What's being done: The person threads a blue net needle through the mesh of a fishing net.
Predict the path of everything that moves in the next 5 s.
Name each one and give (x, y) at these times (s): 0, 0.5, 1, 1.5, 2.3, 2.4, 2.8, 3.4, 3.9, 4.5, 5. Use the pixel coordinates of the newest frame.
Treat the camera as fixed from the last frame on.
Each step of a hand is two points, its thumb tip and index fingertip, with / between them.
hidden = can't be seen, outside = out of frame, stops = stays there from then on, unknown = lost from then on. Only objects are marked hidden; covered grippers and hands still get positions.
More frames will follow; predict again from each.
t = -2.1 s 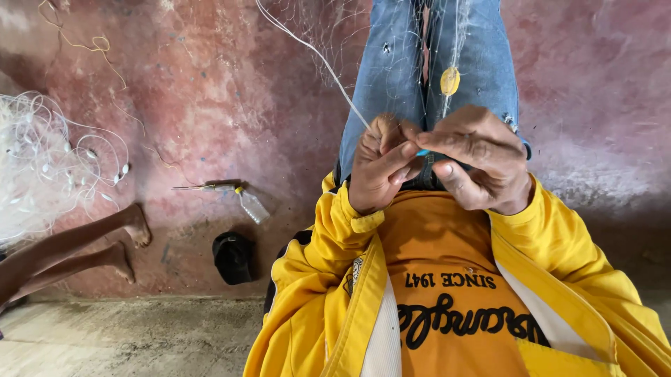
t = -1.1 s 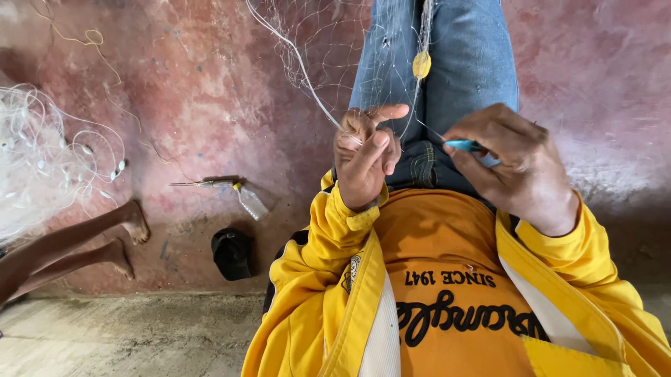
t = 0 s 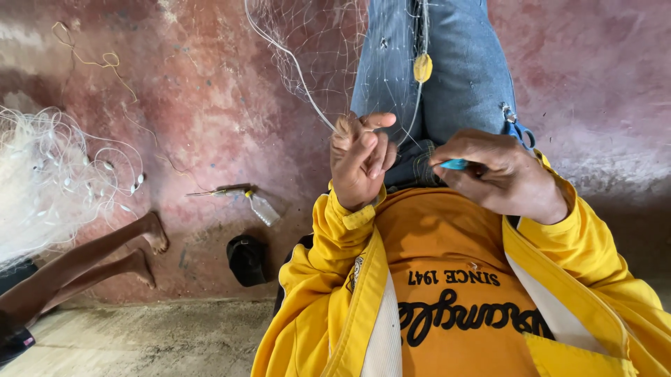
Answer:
blue net needle: (455, 164) (519, 133) (495, 131) (506, 128) (449, 184) (427, 183) (412, 119) (399, 119) (521, 71) (443, 80) (481, 118)
fishing net with white cord and yellow float: (359, 63) (354, 65) (353, 68) (350, 71) (350, 59) (348, 58) (361, 62) (381, 54) (369, 50) (361, 49) (356, 47)
left hand: (372, 133)/(361, 145) (368, 137)/(364, 146) (366, 134)/(361, 141) (368, 135)/(362, 142) (416, 133)/(389, 124) (408, 127)/(389, 125) (394, 126)/(395, 133) (394, 109)/(394, 123) (374, 93)/(390, 73) (380, 88)/(397, 82) (380, 95)/(395, 84)
right hand: (440, 176)/(430, 161) (481, 143)/(487, 138) (462, 141)/(462, 139) (470, 137)/(472, 135) (450, 205)/(417, 168) (443, 183)/(410, 156) (437, 113)/(421, 110) (416, 133)/(405, 95) (514, 77)/(489, 73) (426, 65)/(432, 63) (463, 118)/(461, 118)

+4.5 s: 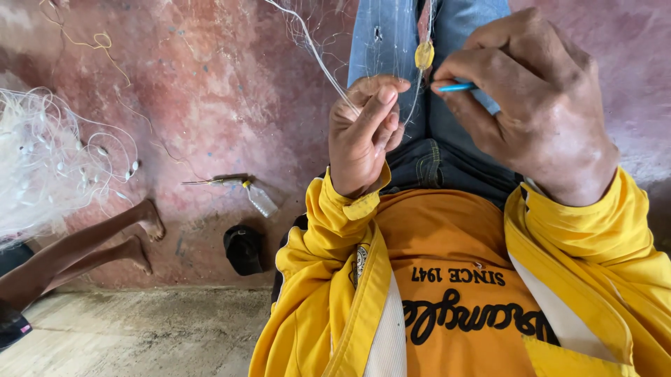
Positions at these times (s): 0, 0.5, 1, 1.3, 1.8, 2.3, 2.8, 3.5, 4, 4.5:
blue net needle: (457, 87) (497, 132) (497, 179) (482, 200) (488, 181) (484, 152) (428, 141) (397, 117) (425, 168) (455, 110)
fishing net with white cord and yellow float: (369, 48) (365, 48) (361, 49) (356, 47) (354, 49) (335, 58) (338, 60) (335, 62) (349, 51) (332, 47)
left hand: (388, 91)/(406, 85) (389, 100)/(405, 88) (400, 97)/(406, 99) (395, 91)/(398, 91) (391, 92)/(396, 88) (371, 117)/(367, 120) (379, 124)/(382, 133) (374, 130)/(381, 131) (384, 108)/(389, 119) (370, 99)/(374, 99)
right hand: (440, 70)/(446, 69) (478, 131)/(475, 130) (459, 184)/(450, 174) (436, 201)/(429, 182) (436, 183)/(429, 167) (441, 156)/(444, 146) (450, 134)/(424, 123) (422, 113)/(411, 114) (405, 180)/(419, 171) (442, 117)/(445, 105)

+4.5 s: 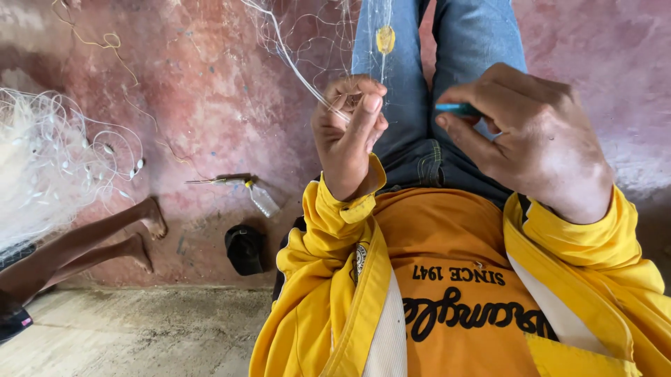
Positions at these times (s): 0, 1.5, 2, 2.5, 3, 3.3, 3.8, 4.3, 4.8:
blue net needle: (454, 108) (429, 118) (406, 124) (359, 130) (371, 187) (555, 192) (493, 276) (395, 147) (381, 138)
fishing net with white cord and yellow float: (335, 44) (316, 86) (302, 89) (309, 91) (333, 77) (329, 73) (319, 67) (325, 72) (334, 74)
left hand: (371, 95)/(376, 95) (315, 123)/(319, 120) (307, 132)/(310, 128) (321, 144)/(327, 141) (352, 148)/(339, 149) (343, 138)/(325, 141) (380, 135)/(342, 141) (352, 128)/(343, 143) (356, 129)/(344, 144)
right hand: (442, 114)/(444, 103) (438, 118)/(418, 106) (417, 122)/(398, 109) (379, 127)/(362, 117) (375, 190)/(362, 173) (564, 216)/(551, 227) (459, 291)/(461, 288) (409, 139)/(391, 131) (398, 134)/(390, 132)

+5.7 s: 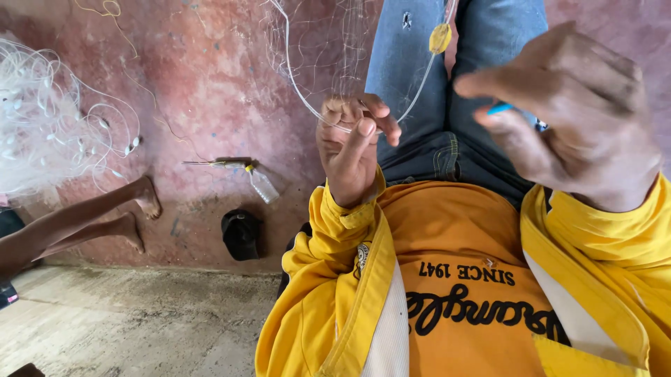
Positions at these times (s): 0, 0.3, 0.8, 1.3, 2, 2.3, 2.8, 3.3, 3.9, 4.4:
blue net needle: (500, 109) (448, 108) (435, 88) (440, 74) (473, 64) (490, 97) (483, 27) (491, 21) (495, 17) (501, 43)
fishing net with white cord and yellow float: (356, 54) (351, 54) (351, 54) (353, 52) (355, 50) (364, 53) (370, 50) (372, 47) stops
left hand: (368, 121)/(356, 110) (365, 124)/(355, 123) (367, 129)/(358, 129) (372, 131)/(361, 129) (368, 120)/(361, 111) (373, 113)/(370, 109) (398, 110)/(380, 112) (401, 110)/(383, 112) (402, 110)/(386, 109) (382, 104)/(379, 97)
right hand: (487, 112)/(469, 81) (442, 100)/(457, 91) (395, 75)/(453, 71) (395, 65)/(443, 69) (424, 70)/(462, 77) (442, 117)/(463, 119) (452, 47)/(455, 59) (462, 39)/(459, 48) (464, 33)/(467, 51) (471, 66)/(472, 72)

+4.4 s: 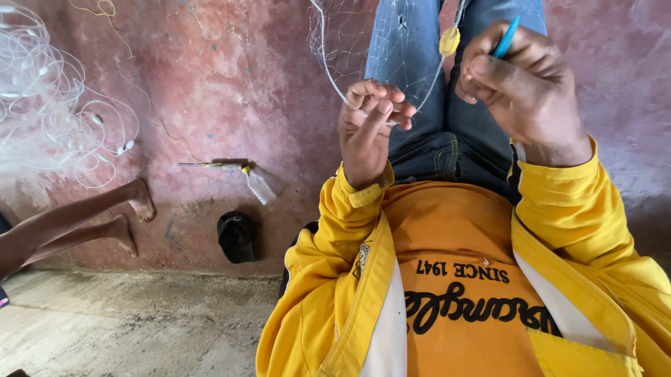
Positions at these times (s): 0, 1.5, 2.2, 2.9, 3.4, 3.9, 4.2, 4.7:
blue net needle: (506, 39) (421, 129) (463, 157) (428, 129) (409, 136) (406, 187) (438, 189) (434, 130)
fishing net with white cord and yellow float: (382, 44) (407, 53) (377, 51) (389, 54) (408, 54) (393, 53) stops
left hand: (386, 101)/(383, 94) (389, 120)/(400, 120) (382, 120)/(371, 114) (394, 137)/(390, 134) (391, 118)/(400, 119) (379, 126)/(383, 117) stops
right hand: (476, 62)/(477, 68) (425, 136)/(430, 115) (448, 158)/(443, 158) (446, 130)/(438, 120) (417, 145)/(410, 118) (396, 224)/(393, 229) (438, 186)/(432, 175) (434, 142)/(432, 119)

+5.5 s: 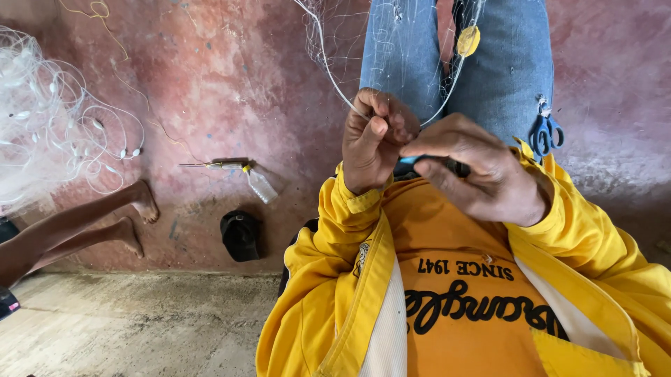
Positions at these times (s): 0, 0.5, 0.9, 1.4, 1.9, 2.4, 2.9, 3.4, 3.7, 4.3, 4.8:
blue net needle: (417, 160) (419, 125) (416, 124) (413, 138) (426, 158) (440, 183) (452, 170) (461, 160) (459, 161) (477, 175) (481, 187)
fishing net with white cord and yellow float: (390, 50) (390, 49) (392, 49) (398, 51) (382, 50) (377, 50) (373, 52) stops
left hand: (383, 120)/(382, 116) (381, 126)/(383, 117) (389, 128)/(387, 117) (385, 121)/(395, 120) (410, 120)/(402, 113) (421, 127)/(401, 118) (406, 128)/(391, 121) (410, 130)/(395, 121) (403, 129)/(388, 124) (412, 133)/(388, 125) (411, 128)/(385, 123)
right hand: (424, 169)/(407, 150) (429, 134)/(421, 112) (426, 132)/(420, 115) (425, 148)/(419, 129) (426, 203)/(424, 211) (469, 254)/(467, 262) (491, 172)/(477, 170) (439, 174)/(433, 148) (438, 175)/(425, 153) (450, 187)/(438, 169) (453, 204)/(442, 177)

